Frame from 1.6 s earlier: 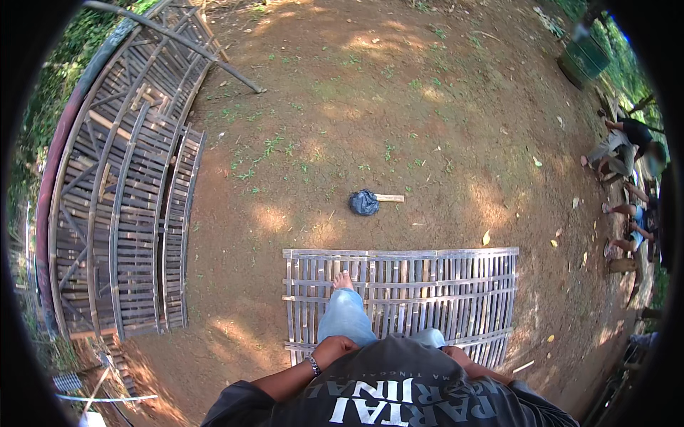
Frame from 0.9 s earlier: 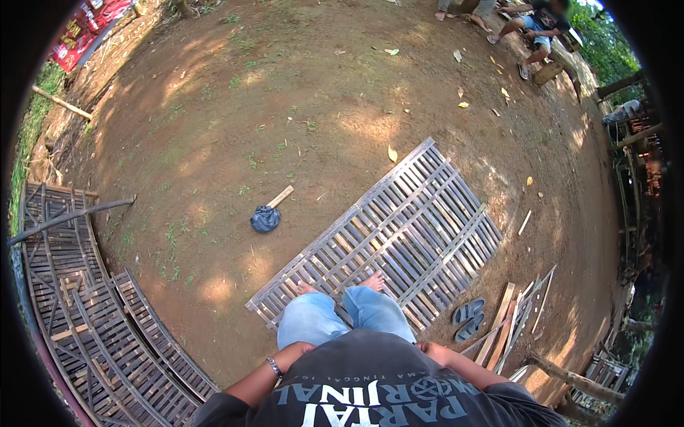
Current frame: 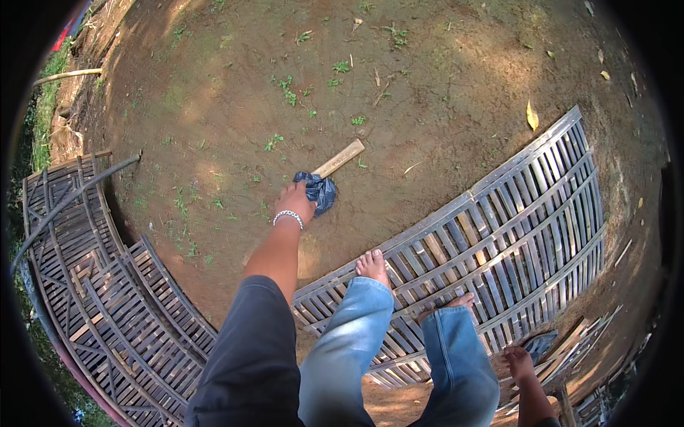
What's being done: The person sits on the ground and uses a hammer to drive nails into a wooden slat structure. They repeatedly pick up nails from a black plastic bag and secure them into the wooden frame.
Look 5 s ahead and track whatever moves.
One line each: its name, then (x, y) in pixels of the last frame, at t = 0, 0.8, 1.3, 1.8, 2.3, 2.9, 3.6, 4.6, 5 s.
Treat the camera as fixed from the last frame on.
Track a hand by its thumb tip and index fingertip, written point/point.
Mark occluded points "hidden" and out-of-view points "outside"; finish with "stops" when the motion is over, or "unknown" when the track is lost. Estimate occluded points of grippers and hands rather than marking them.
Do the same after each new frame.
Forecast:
black plastic bag: (316, 192) (329, 191) (501, 312) (557, 325) (550, 235) (576, 230) (568, 185) (555, 114) (498, 106)
wooden-handled hatchet used as a hammer: (336, 161) (368, 212) (479, 359) (567, 383) (547, 380) (572, 396) (598, 340) (577, 212) (570, 208)
left hand: (314, 206)/(302, 184) (325, 217)/(330, 208) (464, 330)/(472, 328) (536, 328)/(544, 323) (530, 251)/(532, 240) (569, 225)/(559, 219) (567, 160)/(558, 164) (550, 112)/(554, 105) (498, 102)/(494, 102)
right hand: (505, 352)/(504, 352) (462, 305)/(466, 293) (446, 367)/(452, 340) (539, 396)/(538, 382) (509, 397)/(509, 397) (530, 423)/(534, 416) (570, 371)/(573, 363) (567, 231)/(569, 229) (559, 229)/(561, 228)

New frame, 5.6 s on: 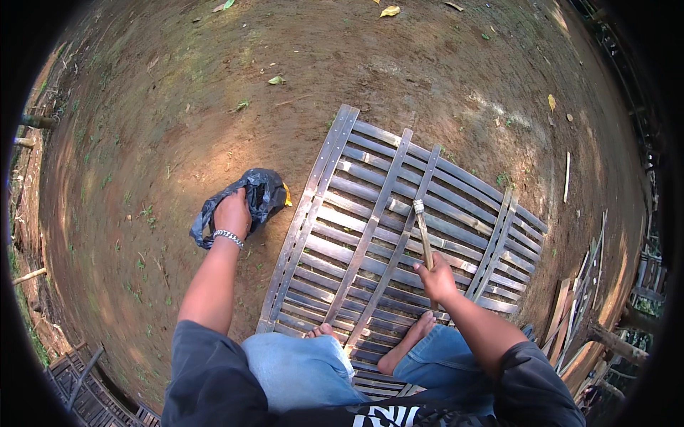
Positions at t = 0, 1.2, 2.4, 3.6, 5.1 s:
wooden-handled hatchet used as a hammer: (424, 238) (426, 187) (441, 191) (429, 206) (419, 192)
small metal nail: hidden hidden (379, 196) (415, 235) (393, 172)
left hand: (241, 197)/(242, 193) (379, 220)/(380, 213) (386, 196)/(380, 193) (408, 231)/(406, 229) (390, 177)/(390, 175)
right hand: (415, 266)/(425, 262) (407, 209)/(435, 211) (420, 212)/(438, 212) (418, 237)/(428, 228) (429, 225)/(430, 202)

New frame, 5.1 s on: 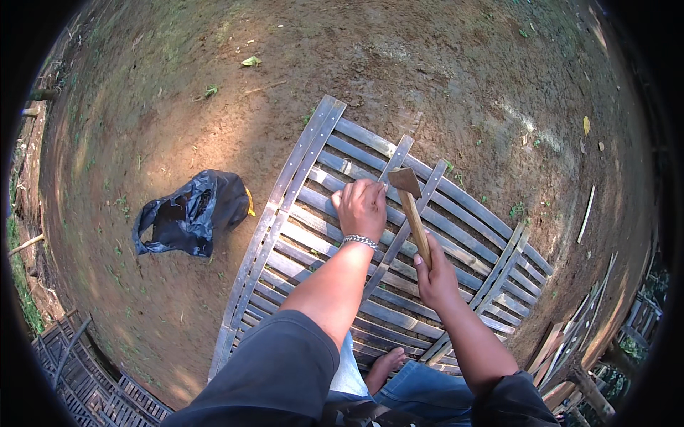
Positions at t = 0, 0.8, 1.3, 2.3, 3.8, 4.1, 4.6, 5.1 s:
wooden-handled hatchet used as a hammer: (414, 216) (410, 215) (421, 216) (421, 222) (412, 212) (414, 211) (407, 213) (436, 218)
left hand: (381, 190)/(381, 188) (381, 191)/(382, 190) (382, 190)/(382, 189) (370, 203)/(360, 174) unknown
right hand: (418, 259)/(425, 232) (421, 256)/(428, 228) (422, 257)/(429, 228) (421, 258)/(427, 230) (420, 252)/(427, 225) (421, 250)/(425, 223) (420, 252)/(422, 223) (426, 258)/(439, 232)

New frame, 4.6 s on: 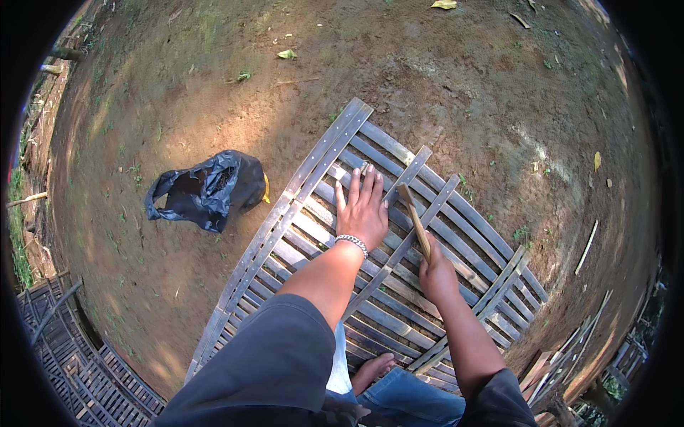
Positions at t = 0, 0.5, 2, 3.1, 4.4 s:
wooden-handled hatchet used as a hammer: (417, 222) (444, 230) (458, 255) (440, 252) (438, 249)
small metal nail: hidden hidden (213, 184) (421, 220) (424, 216)
left hand: (382, 205)/(377, 177) (383, 202)/(374, 174) (213, 183)/(211, 180) (420, 221)/(419, 217) (422, 220)/(422, 216)
right hand: (424, 261)/(430, 233) (429, 267)/(445, 244) (430, 279)/(448, 266) (425, 287)/(439, 267) (436, 286)/(447, 262)

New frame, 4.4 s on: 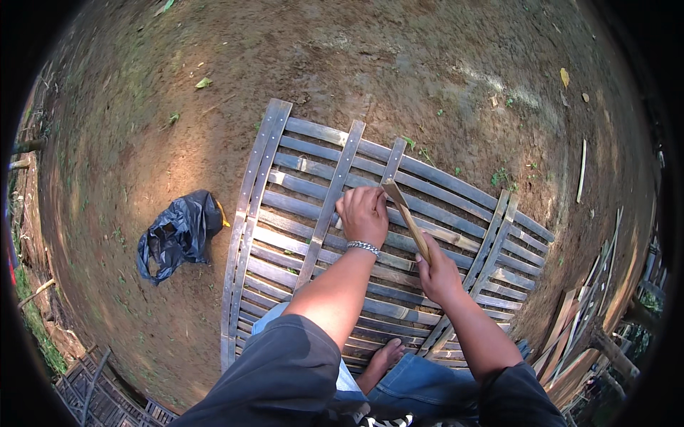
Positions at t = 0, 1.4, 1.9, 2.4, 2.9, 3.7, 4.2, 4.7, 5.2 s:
wooden-handled hatchet used as a hammer: (409, 220) (426, 208) (413, 216) (454, 236) (417, 223) (465, 192) (454, 199) (460, 197) (424, 218)
left hand: (382, 195)/(381, 191) (382, 197)/(378, 190) (369, 213)/(348, 189) unknown
right hand: (419, 259)/(423, 231) (426, 247)/(432, 217) (426, 255)/(429, 226) (432, 258)/(437, 231) (427, 258)/(430, 231) (452, 237)/(456, 214) (443, 246)/(445, 221) (441, 243)/(445, 227) (427, 255)/(429, 233)

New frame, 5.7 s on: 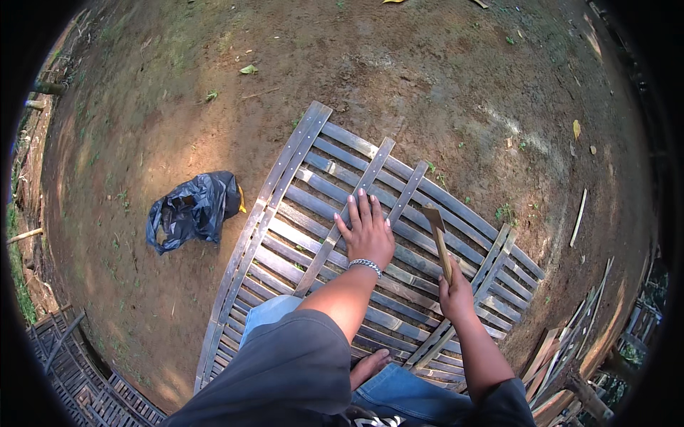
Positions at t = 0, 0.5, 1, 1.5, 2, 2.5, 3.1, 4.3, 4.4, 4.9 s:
black plastic bag: (193, 210) (193, 210) (203, 201) (203, 205) (192, 213) stops
wooden-handled hatchet used as a hammer: (440, 243) (467, 285) (452, 266) (440, 273) (443, 268) (423, 245) (416, 252) (395, 246) (390, 240) (382, 233)
small metal nail: hidden hidden hidden hidden (187, 221) (354, 264) (381, 292) (359, 202) stops
left hand: (385, 222)/(371, 196) (282, 239)/(281, 226) (206, 206)/(201, 202) (199, 205)/(199, 201) (190, 227)/(189, 222) (354, 269)/(350, 266) (379, 291)/(380, 286) (356, 203)/(354, 203) stops
right hand: (442, 278)/(448, 254) (467, 317)/(474, 293) (455, 306)/(462, 280) (442, 310)/(450, 286) (438, 306)/(447, 284) (400, 287)/(415, 265) (383, 287)/(396, 271) (373, 292)/(387, 270) (379, 285)/(392, 260) (391, 271)/(396, 245)

